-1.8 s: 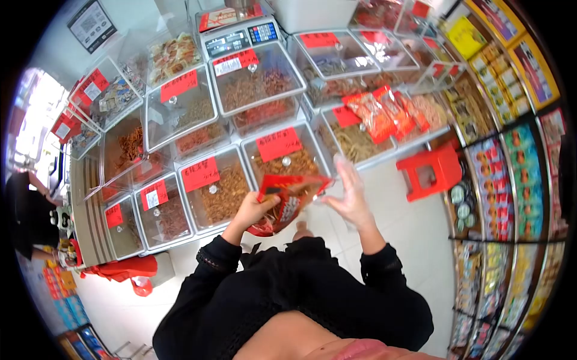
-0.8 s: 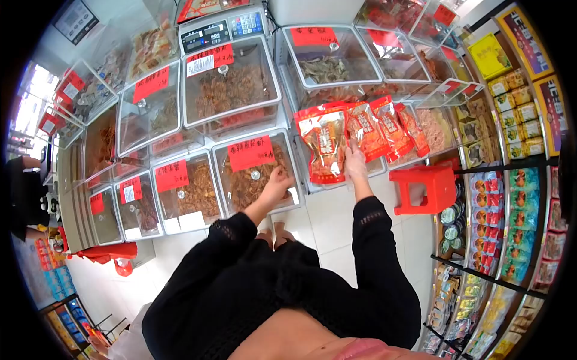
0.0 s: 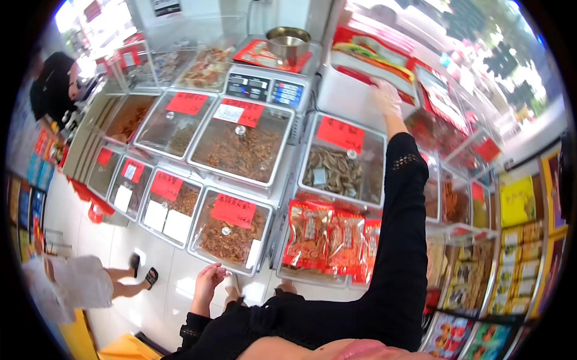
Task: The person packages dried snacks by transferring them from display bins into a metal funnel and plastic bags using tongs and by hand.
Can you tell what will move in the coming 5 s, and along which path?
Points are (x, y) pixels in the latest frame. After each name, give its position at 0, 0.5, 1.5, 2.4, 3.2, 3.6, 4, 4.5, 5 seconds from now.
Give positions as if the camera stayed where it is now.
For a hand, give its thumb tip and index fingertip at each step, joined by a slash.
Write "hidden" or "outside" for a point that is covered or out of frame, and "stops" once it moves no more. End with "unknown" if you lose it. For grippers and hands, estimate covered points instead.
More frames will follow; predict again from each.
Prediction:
red zip pouch with clear window: hidden hidden (196, 238) (154, 224) (142, 260) (148, 270) (146, 266) (160, 251) (262, 267)
left hand: (213, 266)/(219, 264) (206, 285)/(212, 281) (172, 255)/(138, 237) (143, 265)/(149, 263) (162, 267)/(161, 267) (165, 266)/(166, 270) (163, 261)/(165, 263) (175, 277)/(174, 277) (200, 263)/(213, 243)
right hand: (375, 86)/(373, 81) (374, 87)/(373, 88) (219, 205)/(213, 193) (180, 223)/(181, 214) (165, 266)/(157, 260) (168, 269)/(165, 265) (172, 274)/(170, 271) (187, 244)/(190, 242) (242, 273)/(248, 269)

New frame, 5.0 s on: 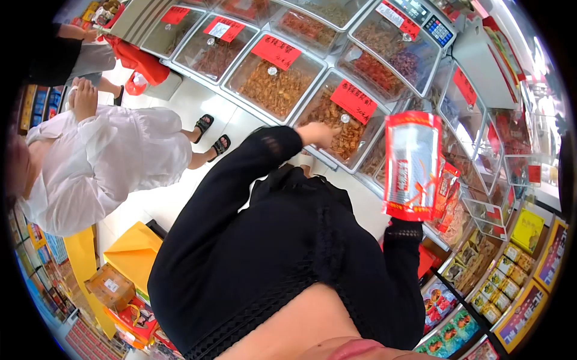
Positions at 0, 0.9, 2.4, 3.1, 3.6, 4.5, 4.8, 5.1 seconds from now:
red zip pouch with clear window: (412, 166) (371, 171) (241, 141) (247, 133) (245, 133) (251, 130) (265, 135) (275, 144)
clear bin lid with red label: (344, 117) (344, 117) (345, 115) (381, 74) (383, 79) (384, 71) stops
left hand: (321, 145)/(341, 126) (328, 117)/(326, 102) (240, 144)/(237, 138) (244, 140)/(238, 134) (243, 143)/(237, 135) (249, 139)/(244, 131) (261, 145)/(258, 134) (270, 155)/(267, 145)
right hand: (387, 167)/(390, 164) (371, 154)/(375, 147) (342, 114)/(340, 115) (371, 85)/(369, 87) (374, 85)/(372, 87) (373, 79)/(371, 80) (373, 106)/(374, 103) (335, 103)/(335, 104)

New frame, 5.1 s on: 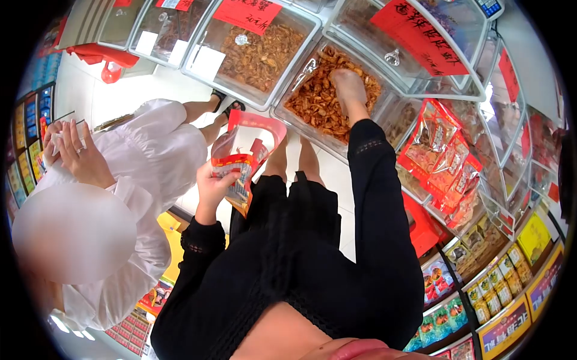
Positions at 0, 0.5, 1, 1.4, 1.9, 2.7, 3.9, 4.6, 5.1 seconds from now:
red zip pouch with clear window: (243, 157) (237, 162) (249, 163) (251, 168) (228, 206) (235, 175) (264, 200) (111, 73) (186, 47)
orange dried snack piece: hidden hidden hidden (129, 222) (120, 246) hidden hidden hidden hidden
left hand: (237, 174)/(233, 161) (236, 178)/(228, 161) (242, 182)/(231, 155) (259, 173)/(250, 145) (209, 176)/(192, 168) (247, 176)/(232, 150) (295, 237)/(312, 195) (115, 99)/(102, 82) (170, 51)/(174, 36)
right hand: (334, 75)/(334, 74) (332, 62)/(337, 59) (356, 85)/(361, 86) (222, 145)/(212, 151) (174, 193)/(164, 204) (179, 198)/(169, 190) (272, 192)/(260, 161) unknown

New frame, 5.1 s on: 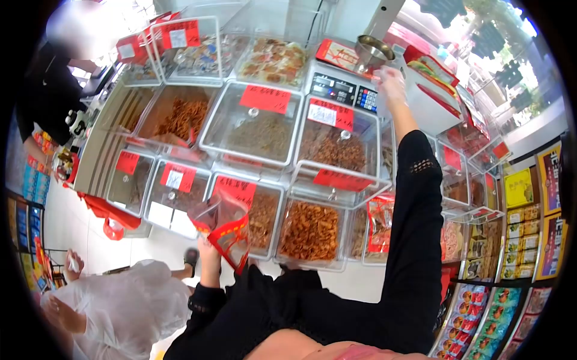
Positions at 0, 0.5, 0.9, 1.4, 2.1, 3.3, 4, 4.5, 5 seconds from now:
red zip pouch with clear window: (225, 229) (235, 240) (267, 176) (228, 211) (241, 274) (153, 253) (143, 222) (111, 199) (99, 189)
metal funnel: (372, 54) (373, 53) (394, 31) (308, 149) (249, 231) (128, 214) (115, 186) (97, 161) (101, 156)
metal tongs with red grips: (190, 137) (190, 137) (190, 137) (190, 137) (190, 137) (190, 137) (190, 137) (179, 130) (184, 119)
left hand: (218, 233)/(215, 223) (235, 245)/(226, 237) (273, 197)/(256, 180) (267, 214)/(236, 185) (256, 265)/(228, 237) (130, 243)/(138, 241) (116, 217)/(129, 215) (91, 190)/(101, 187) (89, 172)/(91, 170)
right hand: (373, 73)/(375, 64) (386, 54)/(380, 54) (414, 47)/(407, 42) (374, 168)/(341, 151) (289, 239)/(266, 238) (172, 142)/(175, 131) (237, 193)/(238, 180) (175, 140)/(184, 134) (178, 119)/(186, 105)

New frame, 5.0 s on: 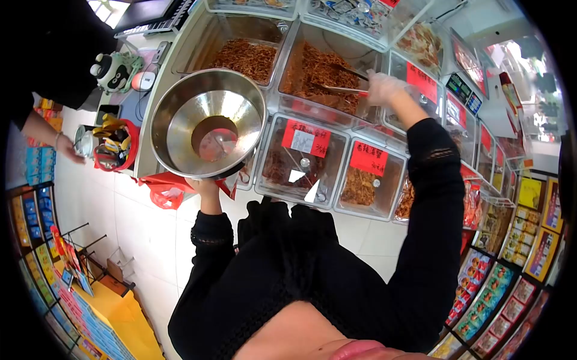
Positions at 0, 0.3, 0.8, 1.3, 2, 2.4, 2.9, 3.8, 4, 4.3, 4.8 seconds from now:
red zip pouch with clear window: (227, 184) (226, 181) (233, 188) (234, 176) (234, 171) (233, 175) (236, 181) (203, 93) (206, 60) (227, 45) (240, 46)
metal funnel: (209, 124) (227, 128) (235, 133) (242, 121) (246, 118) (247, 124) (252, 131) (278, 48) (298, 38) (316, 42) (311, 12)
metal tongs with red grips: (347, 81) (372, 88) (365, 90) (371, 74) (364, 65) (361, 71) (358, 73) (368, 83) (376, 83) (389, 65) (347, 4)
clump of shredded dried snack: hidden hidden hidden hidden hidden hidden hidden (345, 72) (356, 65) (359, 45) (326, 3)
left hand: (195, 159)/(194, 153) (212, 161)/(208, 150) (220, 165)/(219, 157) (220, 154)/(225, 154) (219, 149)/(226, 151) (222, 155)/(227, 156) (228, 162)/(231, 162) (236, 77)/(231, 54) (260, 47)/(260, 27) (282, 43)/(282, 27) (262, 19)/(262, 21)
right hand: (374, 92)/(370, 72) (395, 87)/(388, 72) (385, 88)/(387, 87) (399, 70)/(401, 70) (390, 75)/(391, 56) (385, 88)/(375, 56) (384, 86)/(372, 60) (398, 93)/(399, 89) (409, 100)/(408, 94) (426, 82)/(425, 76) outside

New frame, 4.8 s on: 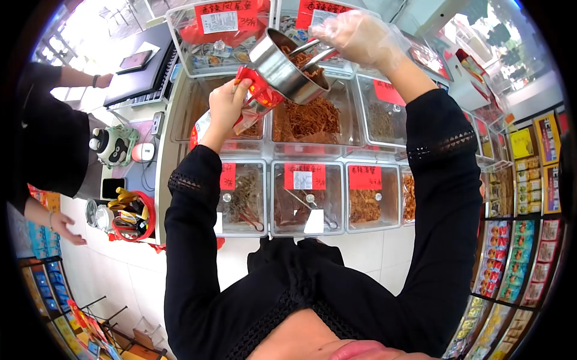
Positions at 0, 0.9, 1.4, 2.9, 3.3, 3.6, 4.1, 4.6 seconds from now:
red zip pouch with clear window: (236, 110) (244, 160) (260, 166) (242, 182) (245, 185) (247, 188) (213, 245) (240, 243)
metal funnel: (288, 67) (273, 104) (288, 119) (286, 136) (286, 138) (267, 137) (206, 197) (225, 180)
metal tongs with red grips: (314, 52) (287, 87) (291, 127) (330, 125) (298, 133) (301, 104) (339, 94) (338, 100)
clump of shredded dried snack: (300, 59) (260, 109) hidden hidden hidden hidden hidden hidden
left hand: (250, 83)/(248, 83) (234, 139)/(240, 140) (251, 151)/(255, 152) (253, 168)/(246, 157) (258, 175)/(247, 163) (244, 180)/(239, 180) (205, 237)/(206, 231) (215, 226)/(222, 228)
right hand: (332, 35)/(316, 28) (326, 32)/(293, 23) (299, 98)/(288, 90) (379, 45)/(342, 37) (351, 90)/(301, 79) (399, 46)/(346, 30) (371, 76)/(369, 73) (362, 94)/(364, 92)

